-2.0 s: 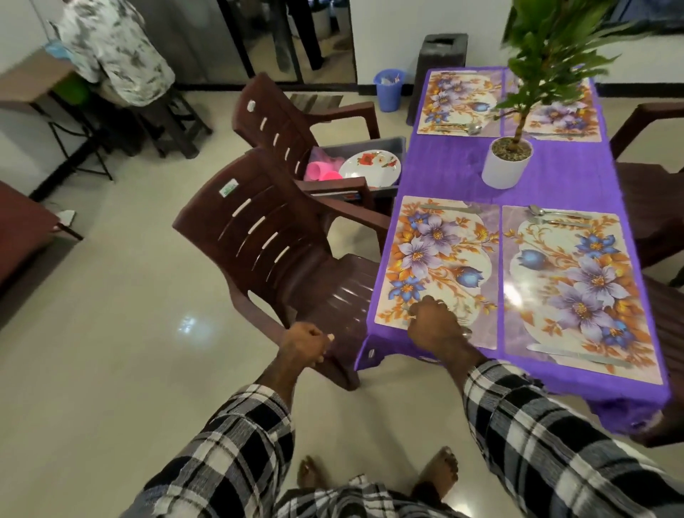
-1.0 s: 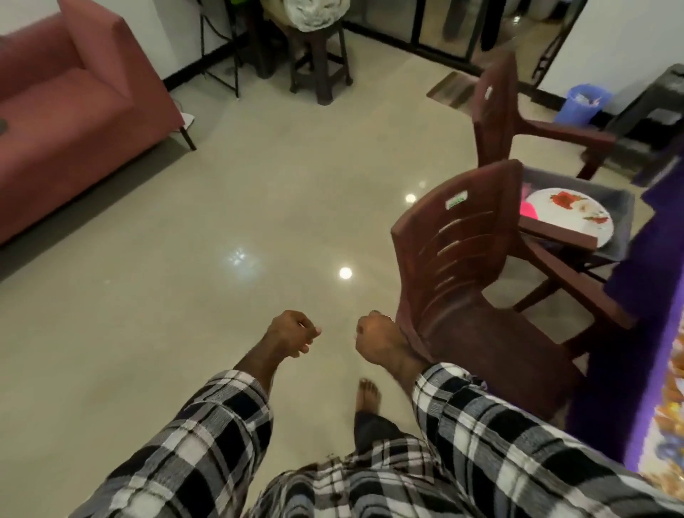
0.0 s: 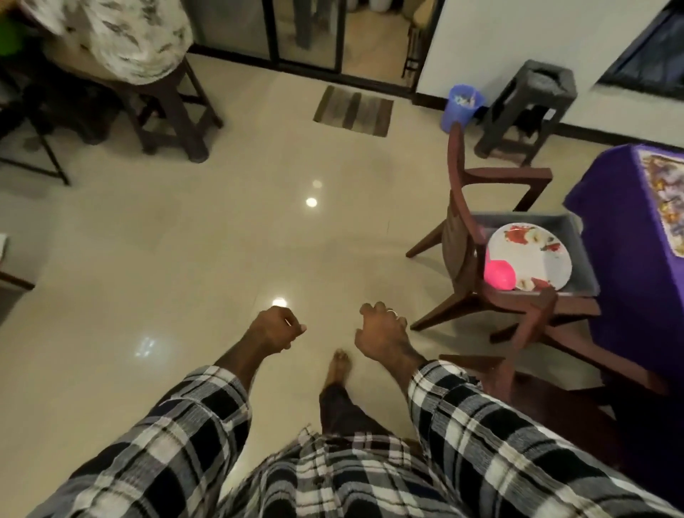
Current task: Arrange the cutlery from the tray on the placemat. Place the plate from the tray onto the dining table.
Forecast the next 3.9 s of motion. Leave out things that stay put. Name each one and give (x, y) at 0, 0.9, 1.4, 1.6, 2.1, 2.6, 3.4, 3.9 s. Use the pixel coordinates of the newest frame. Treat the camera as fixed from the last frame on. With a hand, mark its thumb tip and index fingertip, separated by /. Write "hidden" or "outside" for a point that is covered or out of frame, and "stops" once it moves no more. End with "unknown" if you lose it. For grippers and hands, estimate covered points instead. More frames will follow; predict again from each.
left hand: (304, 328)/(295, 334) (345, 96)/(338, 95) (417, 57)/(411, 53) (447, 48)/(441, 44) (519, 51)/(517, 45) (571, 82)/(570, 78) (593, 166)/(596, 164) (549, 224)/(552, 223)
right hand: (360, 334)/(366, 315) (386, 124)/(399, 123) (445, 86)/(457, 87) (471, 75)/(483, 78) (525, 70)/(537, 80) (553, 111)/(563, 122) (555, 163)/(550, 178) (507, 233)/(487, 240)

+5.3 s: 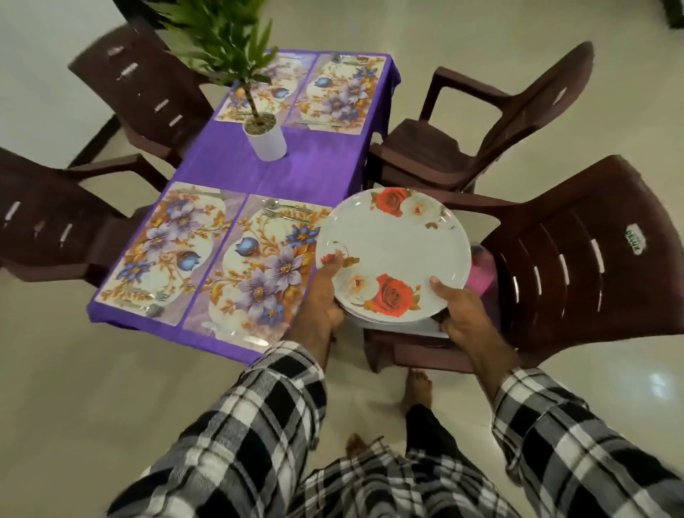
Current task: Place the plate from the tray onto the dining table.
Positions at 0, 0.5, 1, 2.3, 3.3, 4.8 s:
white rose-patterned plate: (393, 254) (289, 281) (236, 302) (282, 267) (276, 266) (293, 275)
white rose-patterned plate: hidden hidden (149, 330) (178, 220) (171, 224) (215, 252)
left hand: (343, 255)/(356, 258) (245, 305)/(255, 299) (134, 334)/(169, 327) (101, 209)/(124, 218) (88, 221)/(113, 225) (73, 225)/(92, 236)
right hand: (427, 284)/(428, 274) (343, 261)/(360, 268) (272, 269)/(278, 260) (294, 263)/(301, 264) (233, 291)/(262, 258) (209, 241)/(223, 244)

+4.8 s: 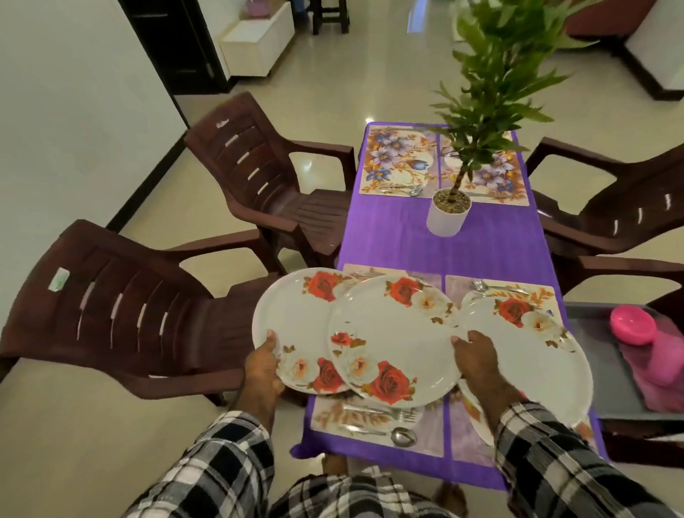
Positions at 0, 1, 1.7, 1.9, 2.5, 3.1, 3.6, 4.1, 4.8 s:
white rose-patterned plate: (393, 341) (386, 344) (387, 345) (389, 345) (393, 344) (407, 322) (407, 322) hidden hidden
white rose-patterned plate: (305, 329) (282, 303) (292, 293) (295, 293) (299, 301) (314, 380) (205, 517) outside outside
left hand: (278, 332)/(289, 341) (240, 309)/(252, 315) (255, 298)/(263, 302) (258, 298)/(266, 302) (262, 307)/(274, 312) (258, 389)/(272, 394) outside outside outside
right hand: (452, 340)/(457, 340) (435, 361)/(443, 350) (425, 367)/(431, 383) (426, 371)/(438, 383) (430, 368)/(446, 375) (372, 327)/(361, 345) (233, 440)/(238, 446) outside outside

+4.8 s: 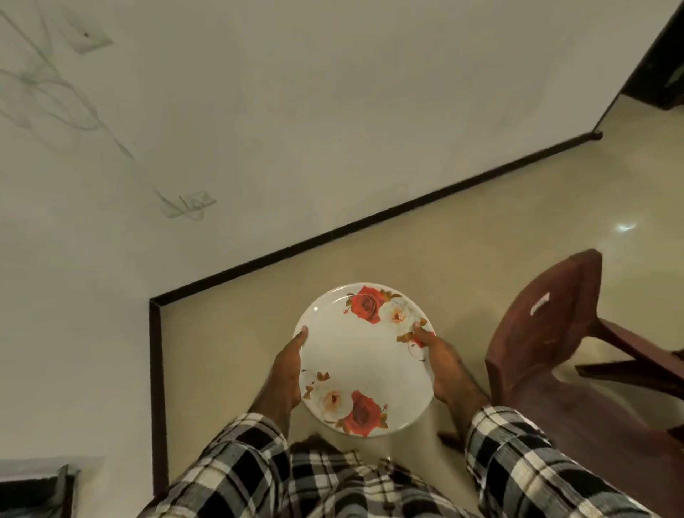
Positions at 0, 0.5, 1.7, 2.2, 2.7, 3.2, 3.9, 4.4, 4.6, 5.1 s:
white rose-patterned plate: (366, 360) (398, 241) (620, 153) outside outside outside outside outside outside outside
left hand: (312, 330)/(326, 343) (370, 201)/(374, 218) (607, 120)/(604, 136) outside outside outside outside outside outside outside
right hand: (409, 329)/(401, 338) (441, 237)/(434, 244) (665, 165)/(649, 176) outside outside outside outside outside outside outside

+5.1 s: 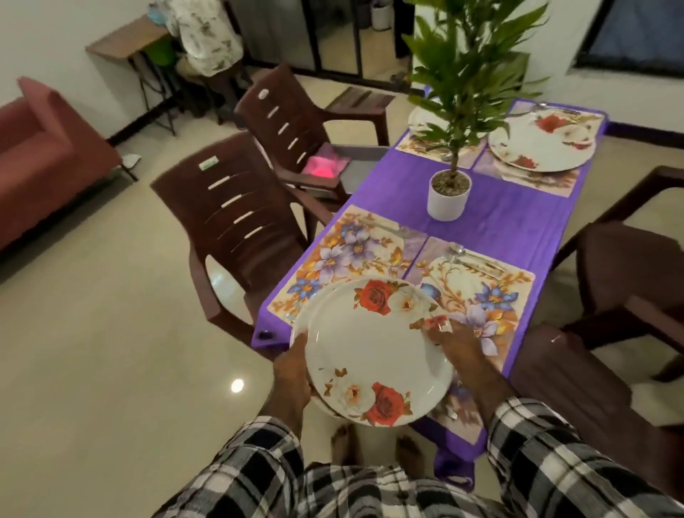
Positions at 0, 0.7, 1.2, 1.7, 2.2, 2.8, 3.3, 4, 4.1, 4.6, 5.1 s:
white rose-patterned plate: (379, 351) (464, 317) (458, 325) (453, 324) (451, 326) (452, 326) (458, 327) stops
white rose-patterned plate: (301, 329) (323, 276) (328, 276) (337, 277) (345, 276) (341, 279) (343, 306) (345, 271) (349, 270) (357, 274) (358, 274)
left hand: (316, 331)/(310, 342) (267, 273)/(265, 290) (281, 277)/(281, 293) (293, 276)/(294, 295) (301, 277)/(300, 290) (298, 280)/(294, 291) (292, 281)/(288, 294) (286, 264)/(286, 259) (290, 264)/(291, 258) (298, 270)/(297, 260) (300, 267)/(296, 262)
right hand: (427, 330)/(427, 325) (528, 321)/(522, 333) (521, 326)/(516, 340) (513, 350)/(519, 347) (514, 343)/(516, 354) (517, 347)/(520, 353) (395, 306)/(394, 313) (353, 307)/(349, 313) (351, 315)/(345, 317) (353, 317)/(350, 317) (357, 315)/(353, 322)

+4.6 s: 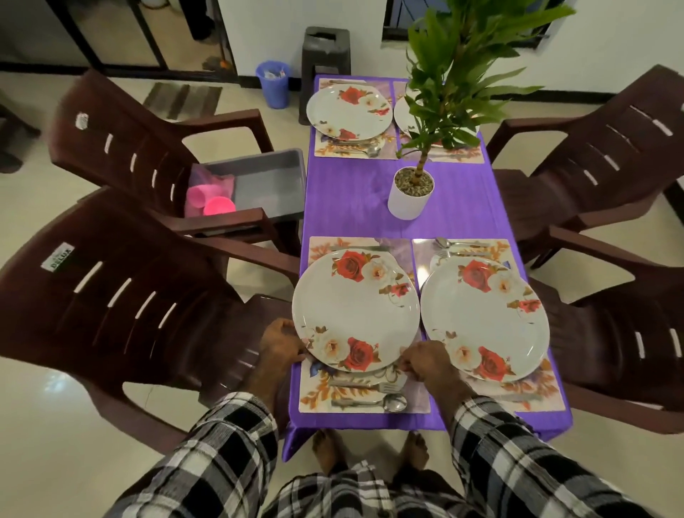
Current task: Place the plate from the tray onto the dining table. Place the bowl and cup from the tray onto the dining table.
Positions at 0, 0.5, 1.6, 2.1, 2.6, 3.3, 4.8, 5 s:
white rose-patterned plate: (356, 310) (356, 309) (365, 295) stops
left hand: (307, 345)/(298, 333) (303, 339)/(294, 336) outside outside outside outside (45, 115)/(75, 104) (60, 97)/(90, 89)
right hand: (403, 362)/(403, 366) (407, 358)/(409, 369) outside outside outside/(10, 445) outside (51, 145)/(79, 146) (63, 125)/(91, 129)

